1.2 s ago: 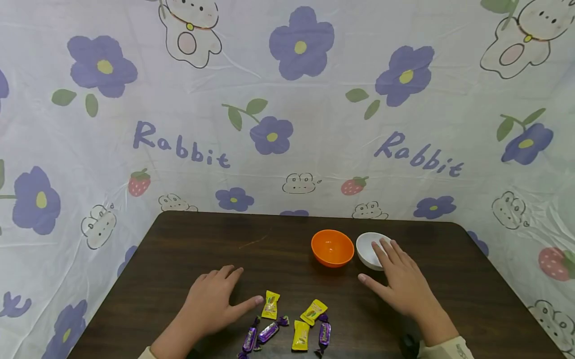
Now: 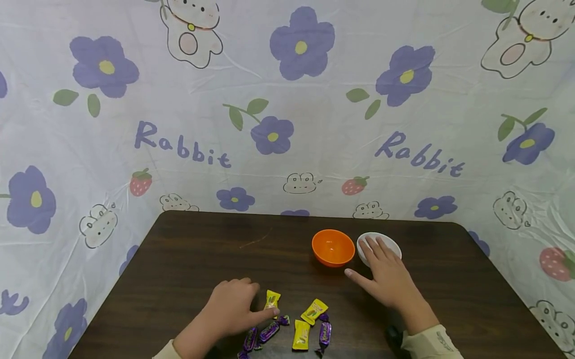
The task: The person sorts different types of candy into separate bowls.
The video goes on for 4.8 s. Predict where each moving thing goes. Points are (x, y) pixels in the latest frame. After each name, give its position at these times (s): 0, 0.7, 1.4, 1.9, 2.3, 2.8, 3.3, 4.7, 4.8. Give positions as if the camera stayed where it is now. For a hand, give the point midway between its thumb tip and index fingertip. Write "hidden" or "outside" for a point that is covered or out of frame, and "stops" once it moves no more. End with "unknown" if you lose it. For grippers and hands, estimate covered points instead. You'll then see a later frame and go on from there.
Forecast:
yellow wrapped candy: (271, 302) (271, 302) (272, 303) (275, 299) (277, 300) (279, 301) (280, 302) (298, 284) (300, 282)
left hand: (274, 295) (276, 303) (277, 301) (276, 297) (271, 297) (278, 297) (277, 296) (295, 279) (297, 276)

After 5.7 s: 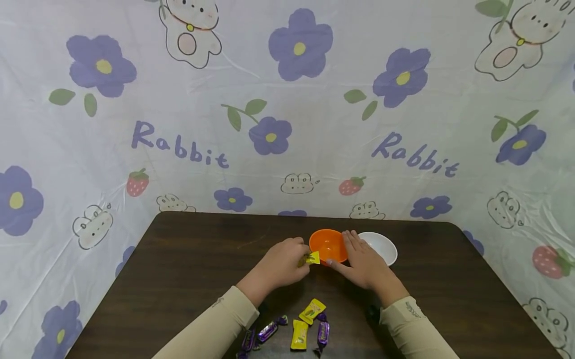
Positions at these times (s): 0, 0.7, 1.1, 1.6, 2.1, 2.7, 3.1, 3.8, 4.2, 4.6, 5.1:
yellow wrapped candy: (313, 257) (319, 250) (323, 246) (328, 254) stops
left hand: (312, 253) (318, 246) (322, 242) (325, 241) (322, 244) (321, 262) (313, 267) (303, 282) (299, 292) (299, 298) (303, 301)

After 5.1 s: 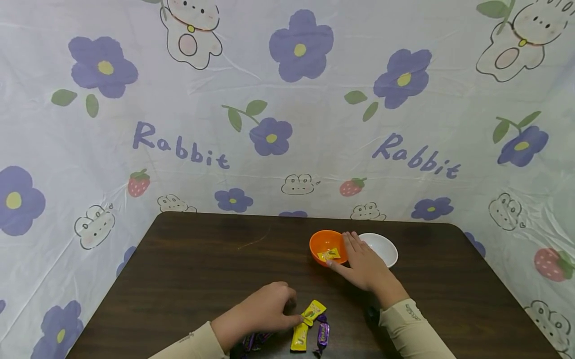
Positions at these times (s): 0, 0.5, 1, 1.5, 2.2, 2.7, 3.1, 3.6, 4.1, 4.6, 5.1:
yellow wrapped candy: (313, 312) (313, 312) (313, 311) (315, 311) (316, 315) (317, 312) (316, 306) (314, 290) (312, 279) (307, 273) (307, 268)
left hand: (303, 302) (307, 305) (314, 306) (315, 307) (315, 307) (317, 303) (317, 298) (314, 284) (312, 274) (308, 269) (308, 263)

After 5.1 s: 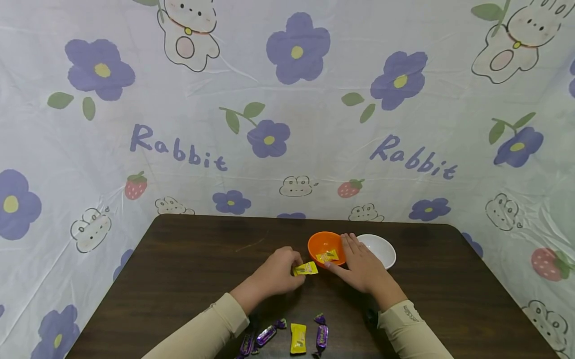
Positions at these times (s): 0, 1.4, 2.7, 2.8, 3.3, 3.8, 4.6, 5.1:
yellow wrapped candy: (305, 269) (316, 251) (323, 256) stops
left hand: (306, 264) (317, 248) (317, 251) (316, 252) (310, 259) (307, 265) (306, 278) (303, 294)

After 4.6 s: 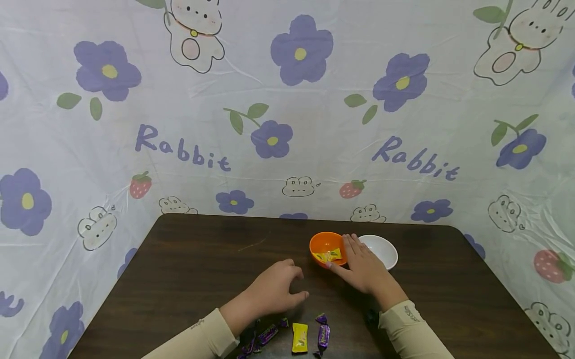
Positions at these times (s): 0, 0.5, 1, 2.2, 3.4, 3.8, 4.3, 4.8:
yellow wrapped candy: (300, 337) (300, 337) (300, 337) (301, 334) (307, 340) (311, 339) (313, 335) (311, 328)
left hand: (308, 278) (305, 293) (301, 310) (299, 327) (307, 331) (313, 328) (315, 324) (315, 318)

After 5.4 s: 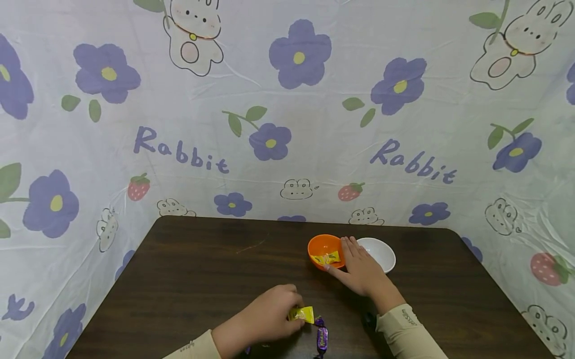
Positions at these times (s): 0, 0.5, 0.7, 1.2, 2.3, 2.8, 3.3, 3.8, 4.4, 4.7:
yellow wrapped candy: (303, 315) (300, 304) (300, 301) (300, 293) (304, 272) (309, 259) (314, 252) (322, 244) (329, 255) (329, 255)
left hand: (306, 305) (305, 296) (305, 293) (304, 285) (310, 266) (313, 253) (317, 247) (324, 240) (323, 241) (319, 246)

